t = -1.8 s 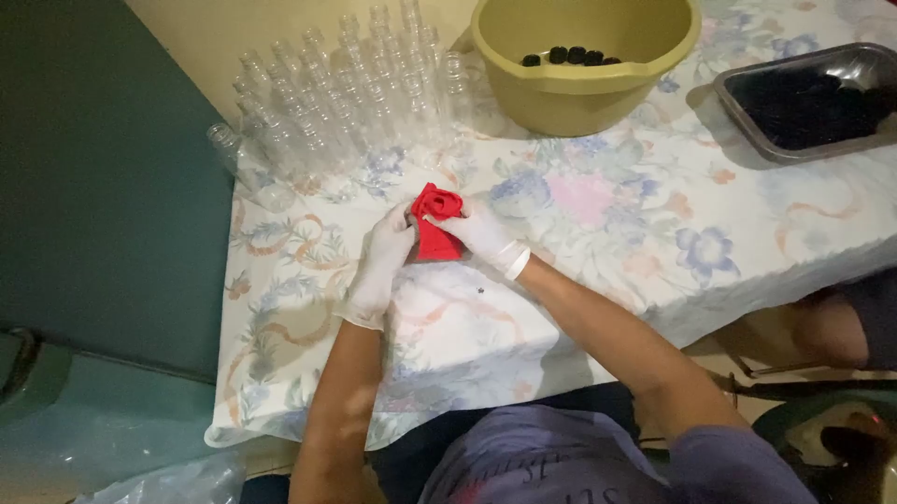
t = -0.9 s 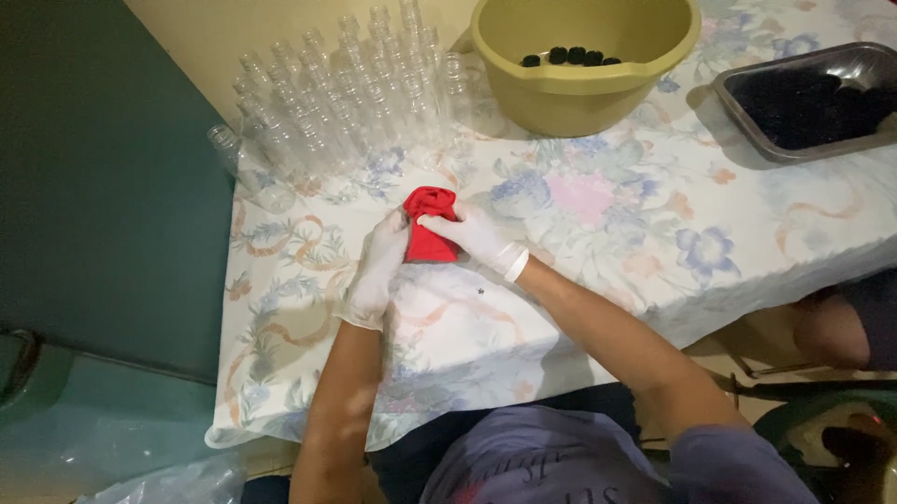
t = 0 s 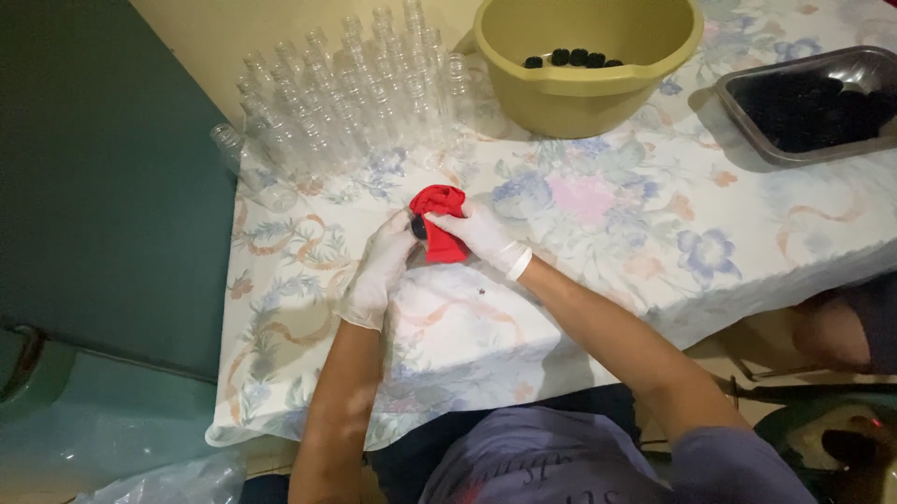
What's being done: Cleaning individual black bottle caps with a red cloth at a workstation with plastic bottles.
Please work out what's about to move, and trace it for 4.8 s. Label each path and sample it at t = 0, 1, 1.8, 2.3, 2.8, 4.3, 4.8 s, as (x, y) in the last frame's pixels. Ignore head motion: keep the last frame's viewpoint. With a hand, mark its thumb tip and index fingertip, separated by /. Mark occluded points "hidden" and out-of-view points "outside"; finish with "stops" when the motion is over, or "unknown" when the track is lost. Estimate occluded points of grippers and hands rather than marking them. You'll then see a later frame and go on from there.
black bottle cap: (418, 227) (401, 211) (427, 222) (422, 220) (418, 216) stops
left hand: (443, 216)/(431, 203) (419, 194)/(415, 182) (433, 222)/(434, 208) (432, 219)/(436, 216) (439, 213)/(437, 204) (424, 214)/(429, 203) (421, 211)/(428, 199)
right hand: (425, 218)/(427, 214) (422, 236)/(411, 207) (433, 223)/(425, 209) (427, 228)/(420, 212) (427, 232)/(420, 220) (432, 223)/(434, 211) (428, 224)/(427, 212)

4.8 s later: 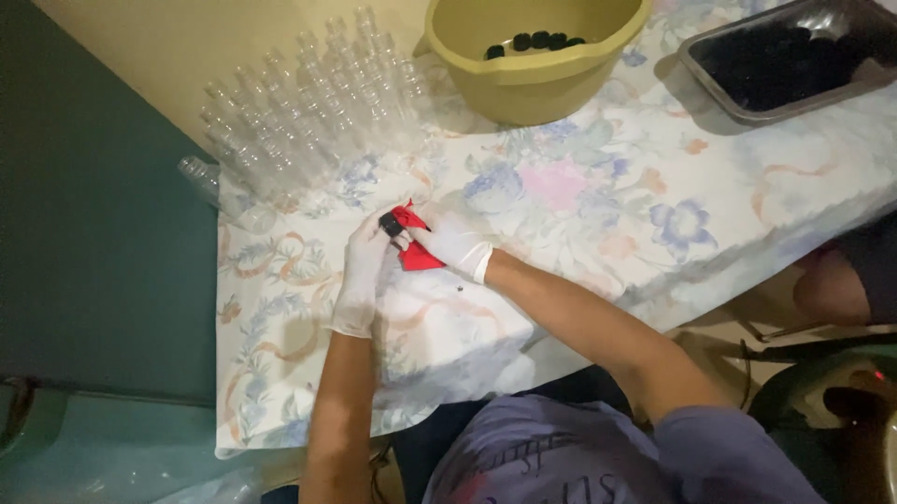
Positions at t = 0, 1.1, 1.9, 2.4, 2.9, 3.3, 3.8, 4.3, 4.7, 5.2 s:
left hand: (394, 217)/(400, 205) (395, 221)/(395, 210) (397, 227)/(401, 222) (396, 230)/(402, 229) (391, 230)/(397, 228) (405, 227)/(407, 222) (401, 233)/(407, 237) (405, 232)/(410, 237) (405, 226)/(407, 225) (407, 231)/(411, 237)
right hand: (401, 230)/(400, 218) (394, 231)/(383, 219) (392, 233)/(381, 212) (387, 236)/(381, 220) (381, 236)/(378, 219) (395, 211)/(395, 218) (390, 240)/(396, 223) (392, 224)/(395, 224) (389, 228)/(392, 227) (398, 214)/(396, 218)

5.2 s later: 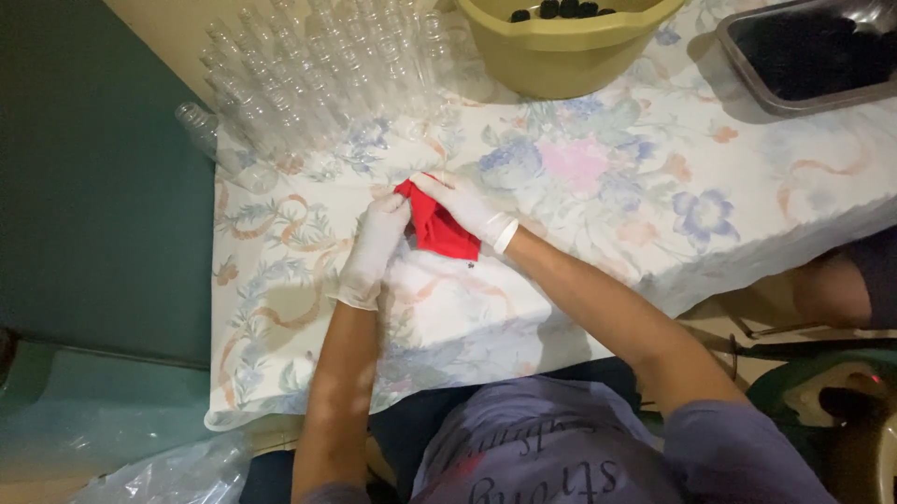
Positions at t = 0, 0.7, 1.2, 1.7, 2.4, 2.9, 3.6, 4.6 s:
red cloth: (437, 224) (428, 226) (434, 221) (417, 228) (427, 223) (419, 230) (435, 213) (433, 212)
black bottle cap: hidden (395, 195) (402, 193) (400, 194) (398, 194) (411, 186) (429, 175) (407, 175)
left hand: (412, 202)/(416, 209) (411, 188)/(417, 191) (411, 183)/(406, 179) (405, 196)/(409, 195) (403, 185)/(406, 180) (399, 193)/(407, 184) (401, 183)/(413, 180) (404, 184)/(406, 169)
right hand: (409, 183)/(406, 187) (387, 227)/(390, 186) (407, 187)/(400, 170) (404, 206)/(386, 181) (405, 189)/(400, 180) (399, 209)/(385, 201) (431, 163)/(422, 155) (427, 171)/(422, 162)

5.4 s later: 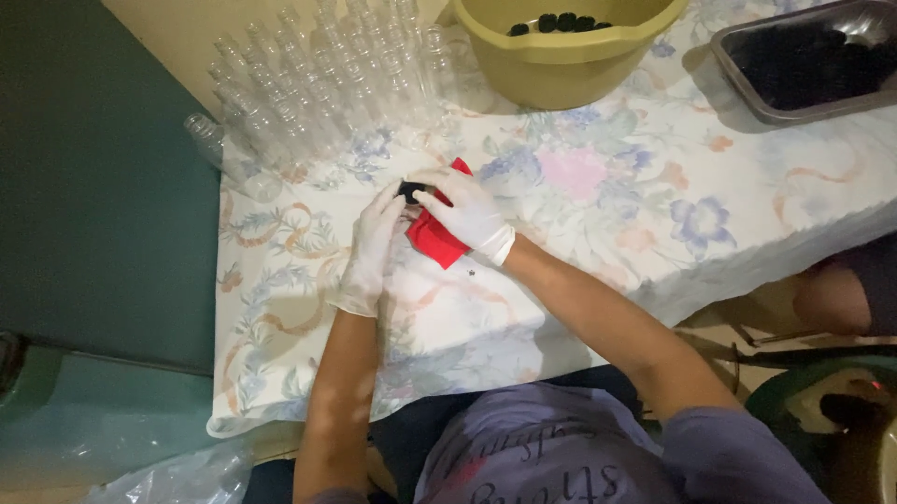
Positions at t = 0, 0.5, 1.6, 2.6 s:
red cloth: (437, 228) (439, 226) (439, 226) (451, 212)
black bottle cap: (412, 192) (421, 177) (447, 150) hidden
left hand: (413, 195)/(413, 178) (392, 178)/(399, 170) (416, 199)/(419, 168) (445, 221)/(443, 190)
right hand: (413, 195)/(408, 180) (427, 173)/(426, 160) (462, 142)/(460, 131) outside

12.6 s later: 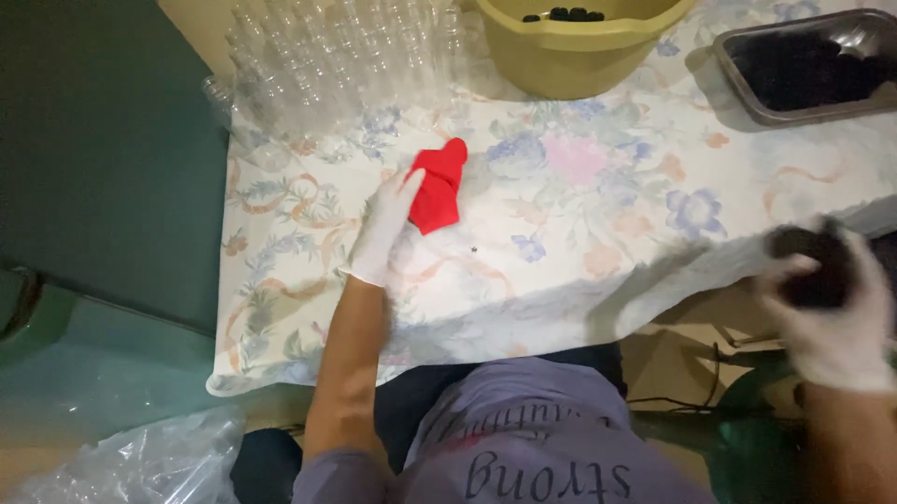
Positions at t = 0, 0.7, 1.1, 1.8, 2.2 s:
red cloth: (436, 188) (417, 176) (401, 162) (411, 168) (455, 148)
handful of black bottle caps: (813, 266) (463, 185) (457, 184) (454, 194) (464, 201)
left hand: (420, 173)/(422, 171) (403, 155)/(393, 153) (373, 141)/(369, 137) (390, 158)/(390, 137) (396, 161)/(399, 140)
right hand: (840, 233)/(829, 224) (453, 157)/(456, 170) (453, 155)/(450, 156) (436, 188)/(439, 166) (506, 111)/(503, 111)

